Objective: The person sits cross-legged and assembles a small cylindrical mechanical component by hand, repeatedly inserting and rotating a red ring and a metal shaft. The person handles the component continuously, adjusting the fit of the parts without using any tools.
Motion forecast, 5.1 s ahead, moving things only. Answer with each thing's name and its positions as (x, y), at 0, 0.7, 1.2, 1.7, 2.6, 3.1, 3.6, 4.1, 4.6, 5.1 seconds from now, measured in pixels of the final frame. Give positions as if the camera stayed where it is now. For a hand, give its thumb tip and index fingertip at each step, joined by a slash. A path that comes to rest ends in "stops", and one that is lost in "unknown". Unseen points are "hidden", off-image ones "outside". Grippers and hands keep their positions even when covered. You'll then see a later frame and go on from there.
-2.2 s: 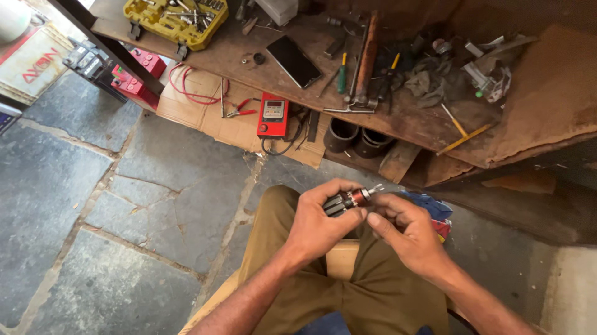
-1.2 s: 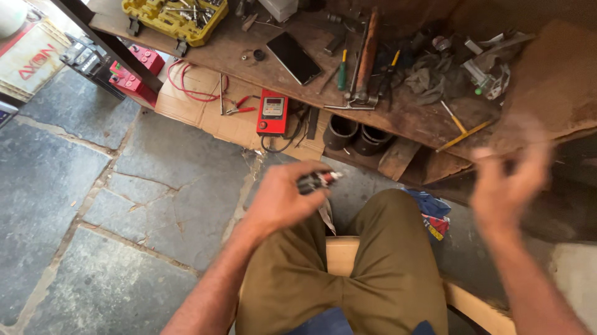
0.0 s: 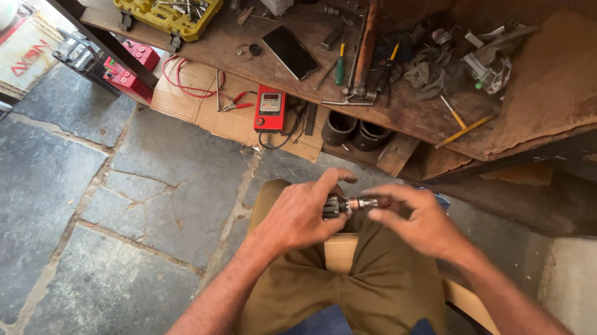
small cylindrical motor armature: (343, 206) (290, 162) (140, 152) (295, 166) (377, 240) (373, 222) (356, 205) (334, 195) (343, 198) (340, 198)
left hand: (344, 215)/(349, 177) (298, 156)/(301, 141) (112, 128)/(123, 120) (292, 155)/(296, 151) (389, 254)/(369, 183) (386, 232)/(354, 175) (356, 184)/(366, 209) (322, 168)/(346, 179) (328, 175)/(353, 176) (319, 174)/(348, 176)
right hand: (372, 217)/(366, 188) (464, 147)/(462, 137) (485, 152)/(483, 140) (440, 166)/(454, 135) (390, 218)/(379, 202) (392, 210)/(385, 201) (400, 219)/(396, 210) (368, 246)/(360, 231) (370, 225)/(362, 211) (354, 241)/(348, 224)

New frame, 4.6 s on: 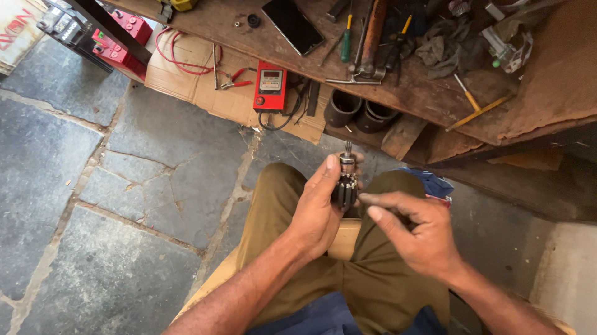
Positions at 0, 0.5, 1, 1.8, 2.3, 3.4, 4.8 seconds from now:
small cylindrical motor armature: (346, 184) (342, 184) (344, 185) (347, 186) (355, 187) (375, 194) (378, 197)
left hand: (330, 159)/(357, 161) (321, 158)/(351, 161) (324, 157)/(353, 164) (350, 178)/(349, 170) (353, 173)/(362, 165) (374, 228)/(387, 168) (367, 230)/(383, 171)
right hand: (374, 213)/(366, 198) (357, 230)/(350, 212) (358, 235)/(351, 223) (363, 235)/(356, 219) (382, 215)/(376, 201) (391, 207)/(394, 192) (398, 193)/(402, 185)

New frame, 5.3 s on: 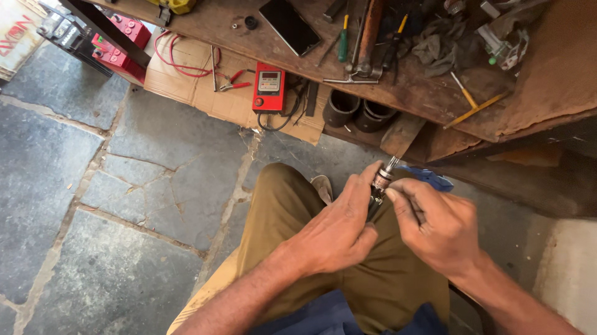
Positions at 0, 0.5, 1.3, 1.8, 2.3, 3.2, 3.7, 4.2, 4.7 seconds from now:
small cylindrical motor armature: (378, 189) (366, 187) (344, 178) (343, 177) (343, 178) (350, 179) (366, 187) (375, 198) (377, 196)
left hand: (367, 228)/(372, 162) (356, 188)/(366, 157) (331, 164)/(352, 159) (327, 160)/(350, 159) (329, 161)/(350, 160) (337, 159)/(363, 157) (363, 177)/(386, 170) (371, 186)/(392, 181) (372, 190)/(386, 179)
right hand: (391, 192)/(397, 185) (378, 205)/(377, 191) (369, 223)/(357, 205) (366, 223)/(358, 207) (364, 227)/(355, 210) (374, 210)/(373, 197) (381, 207)/(382, 195) (398, 188)/(401, 177) (398, 188)/(402, 179)

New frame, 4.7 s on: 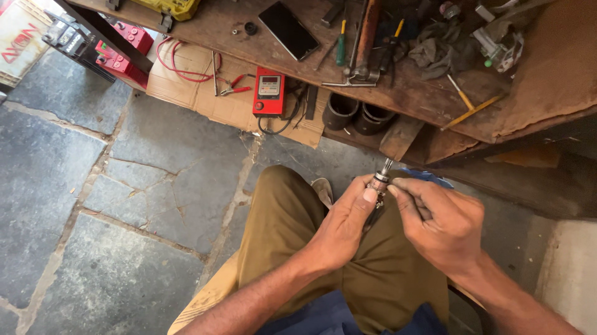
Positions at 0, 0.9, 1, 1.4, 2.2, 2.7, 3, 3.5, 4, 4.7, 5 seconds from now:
small cylindrical motor armature: (375, 197) (363, 183) (361, 180) (345, 174) (334, 172) (336, 172) (344, 175) (365, 188) (373, 195) stops
left hand: (371, 191)/(385, 181) (364, 184)/(368, 169) (361, 183)/(367, 168) (339, 168)/(350, 155) (316, 158)/(337, 152) (316, 157)/(340, 152) (323, 158)/(355, 152) (349, 171)/(378, 166) (358, 180)/(386, 175) (364, 184)/(387, 175) (371, 186)/(384, 172)
right hand: (396, 189)/(400, 180) (379, 209)/(377, 194) (380, 210)/(375, 195) (371, 220)/(362, 202) (371, 224)/(357, 205) (370, 221)/(362, 204) (379, 205)/(374, 193) (386, 199)/(387, 187) (392, 190)/(395, 179) stops

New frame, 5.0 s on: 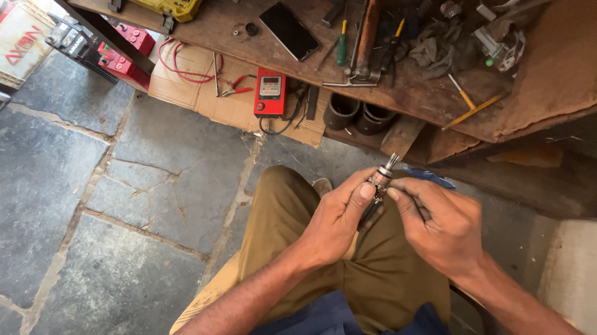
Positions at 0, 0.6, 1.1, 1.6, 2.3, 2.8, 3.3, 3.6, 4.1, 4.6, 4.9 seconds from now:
small cylindrical motor armature: (376, 194) (377, 186) (370, 182) (356, 177) (349, 179) (344, 177) (345, 177) (348, 175) (365, 185) (375, 195) (380, 198)
left hand: (371, 185)/(384, 172) (375, 199)/(376, 164) (371, 193)/(366, 155) (357, 175)/(362, 161) (337, 165)/(355, 159) (328, 160)/(350, 159) (327, 160)/(351, 159) (327, 158)/(357, 155) (349, 168)/(378, 167) (360, 179)/(389, 178) (372, 185)/(395, 182)
right hand: (392, 190)/(396, 182) (397, 191)/(390, 188) (386, 203)/(385, 187) (372, 217)/(369, 201) (369, 217)/(364, 201) (370, 220)/(364, 204) (369, 215)/(364, 201) (378, 204)/(377, 194) (388, 198)/(390, 186) (394, 193)/(398, 180) (401, 185)/(404, 174)

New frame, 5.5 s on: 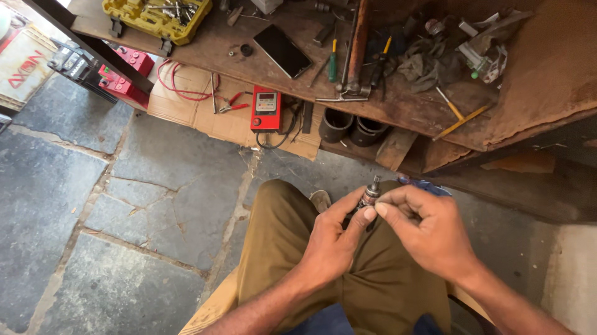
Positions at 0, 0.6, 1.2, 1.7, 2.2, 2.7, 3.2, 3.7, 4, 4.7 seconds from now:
small cylindrical motor armature: (368, 203) (363, 193) (351, 192) (343, 191) (345, 193) (353, 198) (358, 201) (367, 210) stops
left hand: (374, 210)/(374, 190) (361, 198)/(368, 178) (341, 183)/(356, 172) (327, 176)/(348, 171) (326, 174)/(353, 171) (338, 180)/(367, 174) (346, 185)/(371, 179) (354, 193)/(381, 190) (356, 194)/(380, 190) (365, 201)/(377, 187)
right hand: (382, 210)/(382, 203) (378, 219)/(375, 206) (373, 228)/(366, 214) (369, 233)/(361, 219) (369, 227)/(366, 216) (372, 219)/(371, 206) (377, 216)/(376, 203) (384, 206)/(384, 192) (384, 205)/(385, 193) (385, 201)/(389, 192)

